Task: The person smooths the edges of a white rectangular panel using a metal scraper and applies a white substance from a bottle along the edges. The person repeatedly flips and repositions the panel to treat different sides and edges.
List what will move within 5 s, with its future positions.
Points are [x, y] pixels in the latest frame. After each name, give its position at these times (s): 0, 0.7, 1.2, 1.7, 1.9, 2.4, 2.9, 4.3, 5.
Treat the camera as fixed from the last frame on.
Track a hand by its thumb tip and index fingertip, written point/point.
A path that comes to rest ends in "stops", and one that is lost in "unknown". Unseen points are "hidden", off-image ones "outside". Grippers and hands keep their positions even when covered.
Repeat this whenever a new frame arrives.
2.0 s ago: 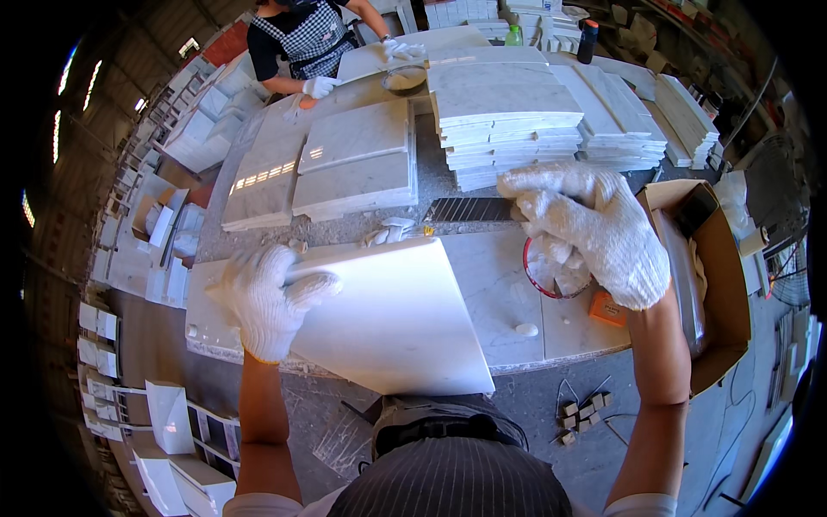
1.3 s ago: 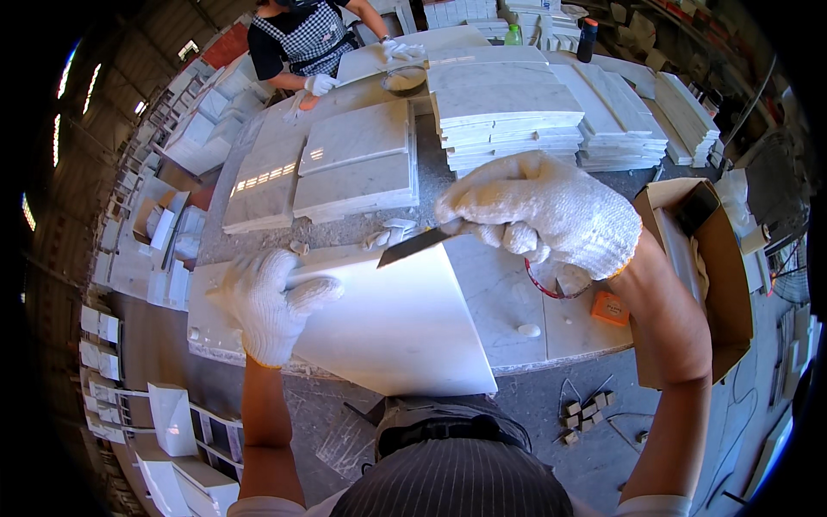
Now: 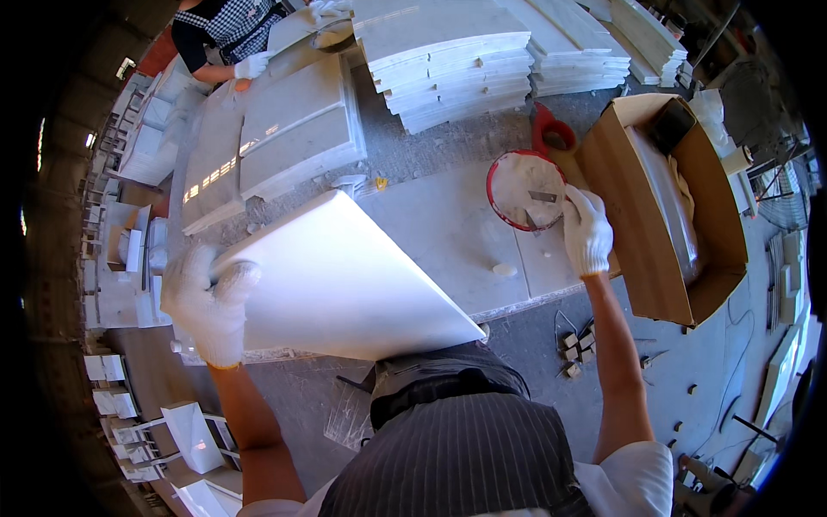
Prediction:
white glue squeeze bottle: [504, 270] [506, 257] [430, 97] [376, 103] stops
right hand: [566, 209]/[568, 198] [496, 264]/[509, 238] [454, 106]/[426, 69] [411, 97]/[371, 72] [411, 95]/[371, 69] [414, 85]/[357, 71] [421, 85]/[364, 68] stops

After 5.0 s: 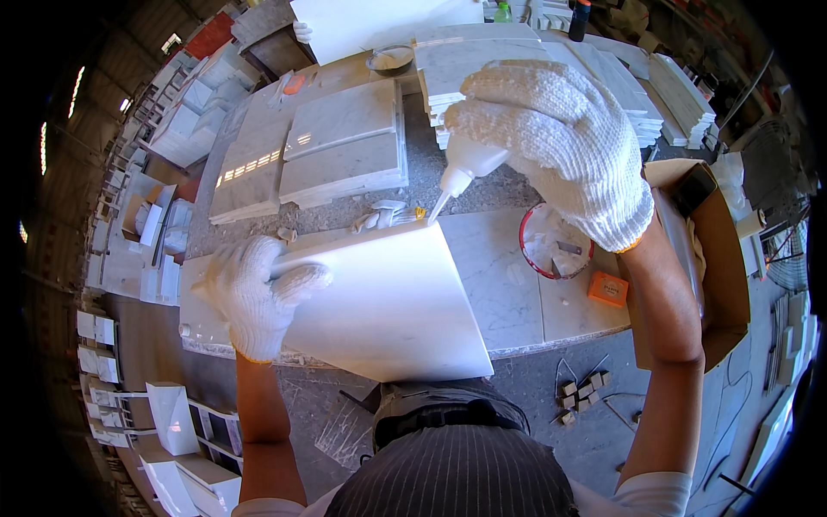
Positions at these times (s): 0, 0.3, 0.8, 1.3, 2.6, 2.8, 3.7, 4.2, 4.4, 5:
white marble panel: [377, 301] [378, 301] [378, 300] [374, 302] [372, 290] [375, 286] [407, 256] [426, 318] [433, 319] [463, 328]
white glue squeeze bottle: [476, 154] [473, 156] [476, 152] [517, 317] [566, 304] stops
left hand: [334, 271]/[271, 262] [334, 272]/[271, 262] [333, 271]/[272, 262] [333, 267]/[281, 262] [284, 246]/[231, 225] [280, 322]/[259, 312] [287, 219]/[303, 216] [375, 280]/[382, 280] [376, 276]/[389, 283] [396, 377]/[399, 337]
right hand: [504, 145]/[465, 117] [504, 147]/[464, 119] [500, 150]/[474, 113] [512, 324]/[526, 306] [448, 331]/[448, 321] [448, 328]/[448, 320] [400, 377]/[398, 356] [405, 405]/[400, 388] [410, 405]/[404, 387] [426, 390]/[417, 383]

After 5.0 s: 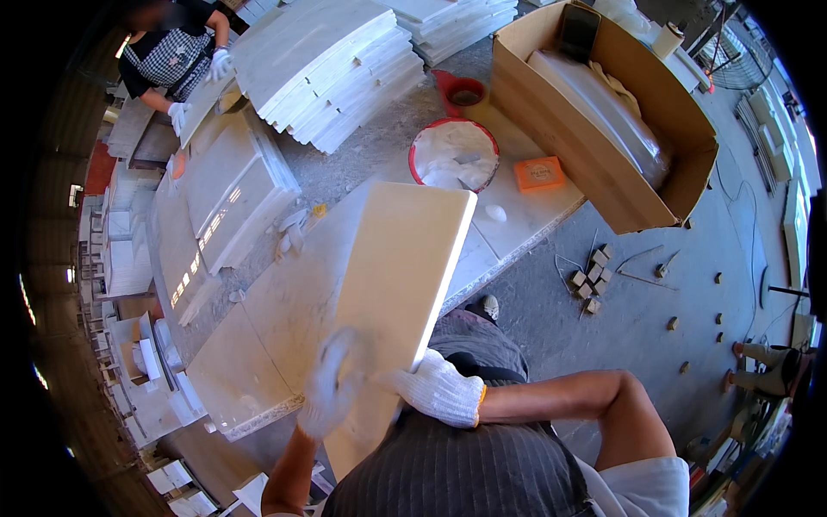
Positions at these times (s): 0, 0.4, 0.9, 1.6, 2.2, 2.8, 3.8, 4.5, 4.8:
white marble panel: [394, 297] [383, 286] [330, 287] [319, 269] [323, 254] [326, 257] [333, 263] stops
metal scraper blade: [468, 158] [468, 158] [468, 158] [468, 158] [474, 150] [469, 161] [406, 146] stops
left hand: [365, 372]/[349, 336] [359, 422]/[358, 388] [300, 380]/[284, 363] [276, 346]/[258, 338] [291, 310]/[268, 306] [291, 312]/[270, 307] [315, 311]/[287, 318] [313, 321]/[287, 316] [311, 320]/[285, 315]
right hand: [379, 377]/[376, 371] [349, 371]/[343, 353] [284, 332]/[296, 336] [478, 178]/[485, 156] [484, 150]/[484, 142] [478, 159]/[478, 152] [434, 143]/[437, 133] [434, 152]/[436, 136] [429, 146]/[433, 132]

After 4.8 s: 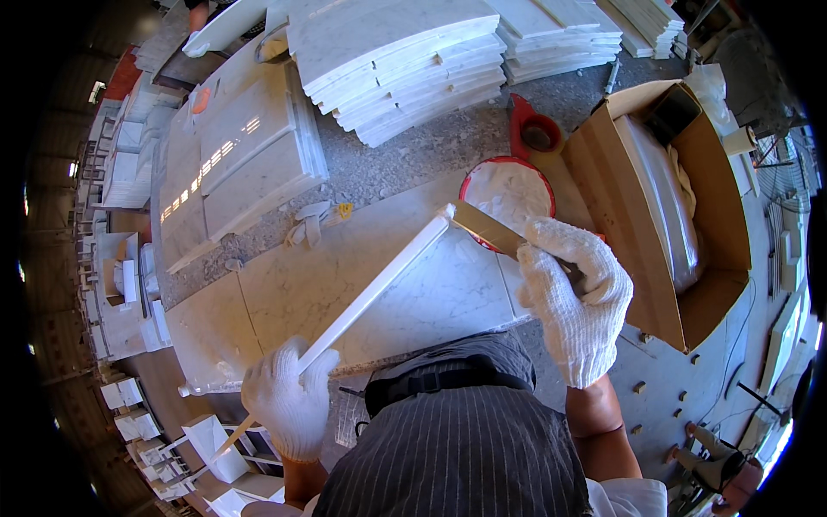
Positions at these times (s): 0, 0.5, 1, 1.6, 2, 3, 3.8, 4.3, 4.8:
metal scraper blade: [494, 230] [491, 226] [456, 219] [450, 208] [445, 209] [532, 214] stops
white glue squeeze bottle: [525, 299] [525, 299] [525, 299] [525, 299] [525, 299] [525, 299] [558, 261] [529, 215] [516, 208]
right hand: [525, 257]/[531, 231] [522, 258]/[529, 231] [495, 232]/[496, 209] [487, 221]/[485, 204] [484, 226]/[486, 202] [572, 248]/[580, 233] [543, 274]/[558, 235] [527, 256]/[519, 175] [509, 239]/[498, 171]

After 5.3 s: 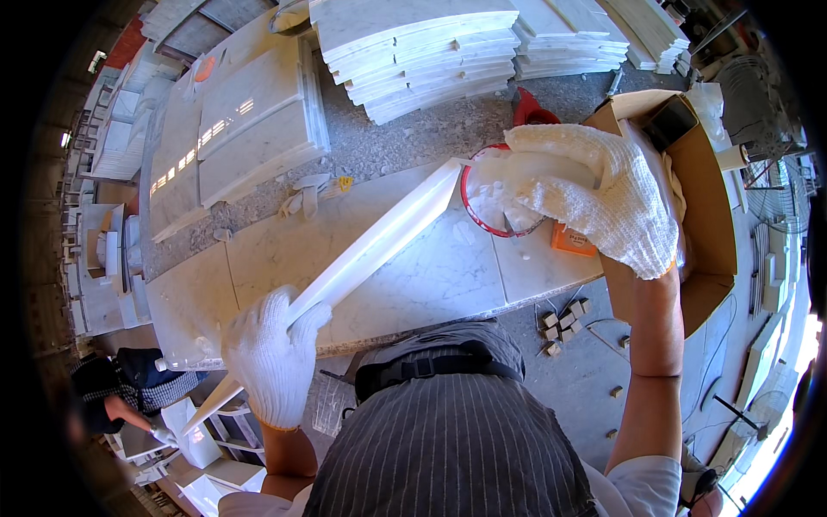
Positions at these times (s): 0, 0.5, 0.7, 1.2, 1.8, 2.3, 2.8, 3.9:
white marble panel: [366, 257] [365, 257] [365, 255] [364, 259] [356, 252] [358, 260] [385, 302] [400, 299]
white glue squeeze bottle: [535, 173] [533, 173] [540, 172] [537, 287] [535, 273] stops
left hand: [328, 311]/[289, 298] [320, 309]/[289, 299] [328, 312]/[289, 299] [320, 314]/[287, 309] [301, 317]/[277, 308] [313, 317]/[287, 313] [319, 381]/[309, 360] [348, 396]/[342, 364]
right hand: [524, 198]/[518, 142] [525, 195]/[516, 141] [538, 205]/[530, 129] [527, 301]/[530, 282] [524, 285]/[543, 265] [451, 282]/[487, 220] [441, 252]/[444, 213] [451, 274]/[470, 222]

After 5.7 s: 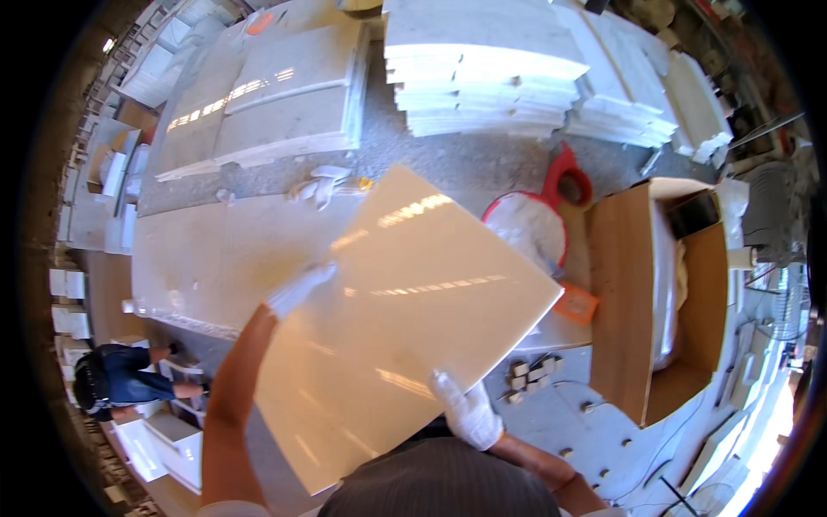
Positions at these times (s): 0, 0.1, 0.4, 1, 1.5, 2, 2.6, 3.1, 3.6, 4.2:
white marble panel: [394, 317] [398, 313] [367, 270] [302, 232] [339, 265] [349, 257] [347, 262] [359, 268] [353, 267] [352, 268]
metal scraper blade: [519, 273] [519, 273] [519, 273] [519, 273] [519, 273] [519, 273] [519, 273] [519, 273] [526, 270] [513, 257]
left hand: [330, 263]/[332, 262] [321, 258]/[326, 255] [205, 189]/[215, 178] [232, 330]/[240, 302] [287, 311]/[299, 298] [280, 303]/[293, 299] [269, 205]/[254, 180] [260, 186]/[246, 200] [240, 187]/[244, 194] [244, 193]/[237, 205]
right hand: [435, 377]/[431, 362] [439, 375]/[435, 359] [473, 275]/[461, 250] [384, 322]/[396, 276] [380, 309]/[398, 289] [394, 277]/[414, 264] [396, 279]/[418, 263] [525, 312]/[557, 300] [531, 283]/[536, 274] [527, 273]/[527, 268]

